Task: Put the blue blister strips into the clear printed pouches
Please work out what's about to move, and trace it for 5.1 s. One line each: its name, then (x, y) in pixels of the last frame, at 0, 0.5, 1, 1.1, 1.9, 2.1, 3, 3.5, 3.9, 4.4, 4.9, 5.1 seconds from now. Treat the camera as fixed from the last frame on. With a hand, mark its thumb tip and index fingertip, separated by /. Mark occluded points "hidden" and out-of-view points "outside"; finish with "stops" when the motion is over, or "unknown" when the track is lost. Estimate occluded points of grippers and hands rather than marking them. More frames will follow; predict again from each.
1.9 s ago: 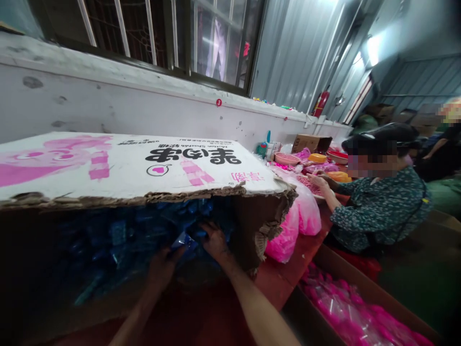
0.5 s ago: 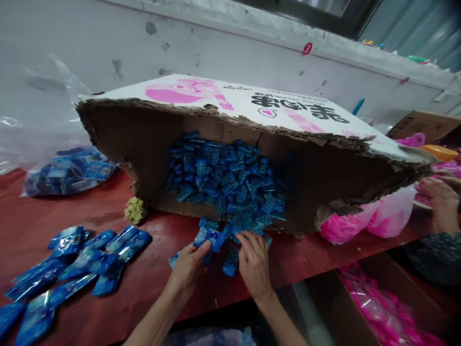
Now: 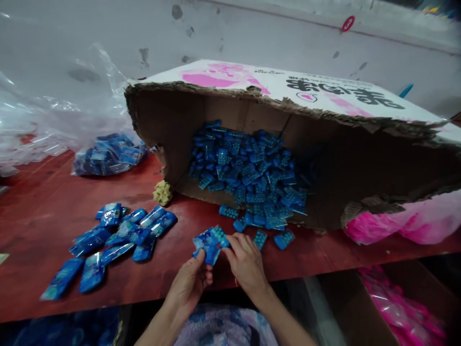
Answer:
blue printed pouch: (206, 246) (204, 248) (199, 263) (198, 264) (197, 259) (198, 260) (209, 259) (117, 278) stops
blue blister strip: (220, 237) (221, 253) (219, 265) (219, 264) (210, 274) (209, 274) hidden hidden hidden hidden hidden hidden
blue printed pouch: (205, 239) (205, 239) (205, 239) (205, 239) (205, 239) (205, 239) (205, 239) (205, 239) (209, 244) (209, 242) (205, 249) (200, 248)
left hand: (206, 250)/(206, 258) (193, 251)/(197, 262) (195, 259)/(201, 263) (195, 259)/(201, 263) (201, 259)/(201, 263) (200, 261)/(205, 261) (218, 269)/(225, 266) (167, 252)/(175, 247) (207, 255)/(202, 257) (208, 253)/(202, 253) (210, 250)/(206, 257) (205, 252)/(202, 255)
right hand: (230, 245)/(227, 236) (225, 262)/(220, 251) (227, 273)/(218, 261) (227, 273)/(219, 261) (215, 287)/(204, 271) (219, 279)/(218, 251) (219, 275)/(220, 245) (213, 240)/(209, 237) (217, 247)/(215, 249) (219, 244)/(216, 245) (221, 240)/(216, 243) (223, 236)/(219, 232)

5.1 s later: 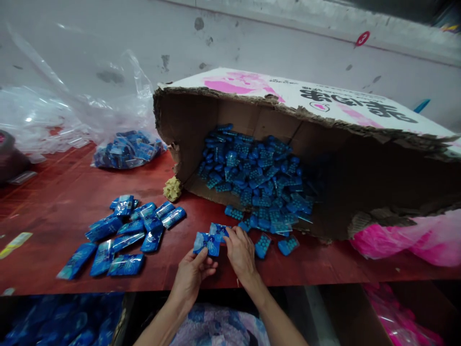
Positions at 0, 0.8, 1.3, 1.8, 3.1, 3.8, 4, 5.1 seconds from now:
blue printed pouch: (207, 244) (218, 247) (217, 252) (221, 250) (217, 250) (219, 248) (219, 249) (217, 252)
blue blister strip: (262, 246) (262, 246) (262, 246) (262, 246) (261, 243) (242, 254) (238, 258) (236, 261)
left hand: (211, 248)/(208, 252) (220, 251)/(217, 257) (222, 252)/(220, 257) (225, 251)/(223, 259) (214, 248)/(212, 256) (214, 246)/(213, 255) (214, 246)/(215, 254) (211, 249)/(213, 253)
right hand: (228, 236)/(225, 231) (228, 249)/(226, 261) (222, 252)/(220, 256) (227, 252)/(222, 260) (255, 240)/(263, 236) (240, 257)/(240, 240) (235, 265)/(233, 248) (233, 269)/(236, 239)

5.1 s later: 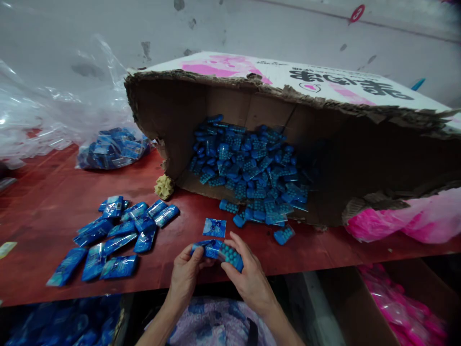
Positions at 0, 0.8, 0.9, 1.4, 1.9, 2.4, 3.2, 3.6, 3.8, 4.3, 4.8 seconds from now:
blue printed pouch: (208, 249) (204, 246) (205, 247) (202, 250) (203, 246) (203, 246) (214, 254) (212, 247) (209, 247) (208, 254) (156, 228)
blue blister strip: (230, 256) (226, 259) (226, 258) (220, 257) (215, 254) (213, 254) hidden hidden hidden hidden hidden
left hand: (204, 246)/(207, 249) (202, 241)/(204, 244) (202, 242)/(204, 243) (214, 246)/(213, 245) (208, 246)/(210, 247) (211, 244)/(214, 248) (217, 258)/(225, 257) (221, 247)/(231, 250) (216, 249)/(220, 248) (218, 251)/(221, 249) (154, 234)/(127, 224)
right hand: (228, 264)/(229, 233) (224, 269)/(232, 230) (224, 269)/(231, 231) (218, 267)/(224, 234) (222, 260)/(218, 248) (222, 261)/(219, 248) (219, 273)/(221, 238) (226, 255)/(222, 234) (224, 254)/(224, 235) (222, 257)/(224, 233) (224, 241)/(219, 238)

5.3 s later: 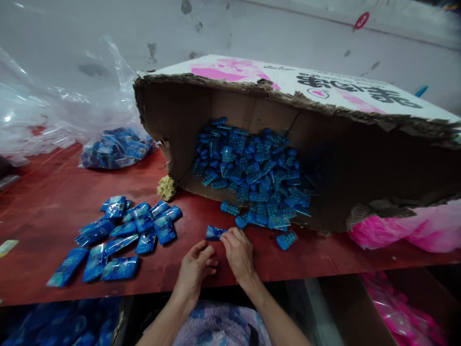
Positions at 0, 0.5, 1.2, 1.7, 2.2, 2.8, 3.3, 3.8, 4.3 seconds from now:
blue printed pouch: (215, 234) (212, 249) (205, 248) (208, 249) (200, 253) (215, 245) (209, 251) (208, 244) (208, 246)
blue blister strip: (242, 220) (242, 220) (242, 220) (242, 220) (242, 220) (242, 220) (246, 230) (236, 248) (227, 257)
left hand: (214, 246)/(209, 242) (213, 242)/(210, 247) (206, 248)/(203, 251) (209, 245)/(208, 248) (202, 246)/(201, 251) (215, 241)/(216, 248) (204, 242)/(203, 254) (202, 241)/(203, 249) (203, 239)/(204, 250)
right hand: (224, 237)/(220, 241) (222, 230)/(216, 233) (213, 241)/(213, 246) (215, 239)/(213, 248) (225, 238)/(228, 224) (221, 238)/(219, 251) (239, 239)/(240, 237) (243, 247)/(242, 242) (235, 258)/(229, 250)

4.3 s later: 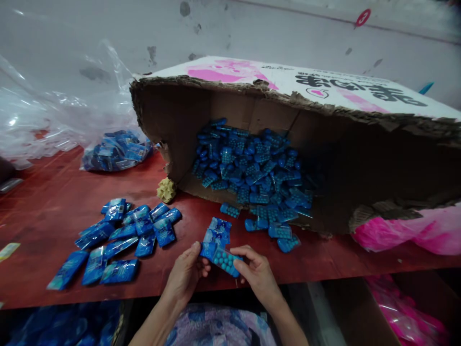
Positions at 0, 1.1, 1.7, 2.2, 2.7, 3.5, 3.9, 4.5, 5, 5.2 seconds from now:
blue printed pouch: (207, 250) (200, 246) (202, 245) (198, 248) (204, 246) (217, 260) (142, 230) (134, 234) stops
blue printed pouch: (215, 237) (215, 237) (215, 237) (215, 237) (215, 237) (215, 237) (215, 240) (209, 244) (209, 248) (211, 248)
left hand: (203, 243)/(204, 253) (209, 248)/(208, 248) (209, 249)/(214, 248) (203, 242)/(204, 245) (208, 245)/(213, 248) (221, 262)/(228, 258) (122, 245)/(150, 234) (213, 249)/(211, 250) (213, 247)/(211, 249) (207, 249)/(198, 240)
right hand: (234, 261)/(229, 253) (226, 268)/(220, 259) (225, 267)/(222, 254) (229, 264)/(226, 257) (226, 265)/(227, 260) (229, 277)/(227, 237) (223, 244)/(221, 238) (221, 249)/(217, 254) (222, 242)/(214, 240) (223, 241)/(216, 239)

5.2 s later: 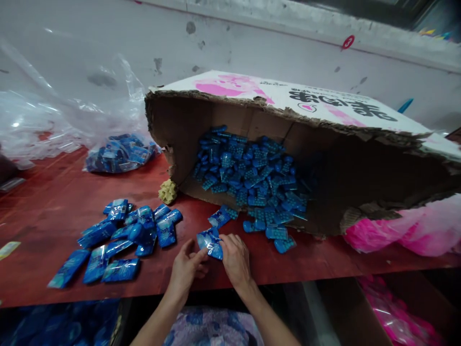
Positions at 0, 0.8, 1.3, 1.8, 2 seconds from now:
blue printed pouch: (211, 247) (209, 248) (208, 253) stops
left hand: (208, 248)/(199, 240) (213, 251)/(210, 254) (211, 253)/(210, 259) (200, 254)/(200, 262) (198, 252)/(200, 261)
right hand: (223, 241)/(217, 239) (215, 249)/(212, 255) (218, 250)/(214, 259) (244, 229)/(236, 218) (250, 227)/(248, 217)

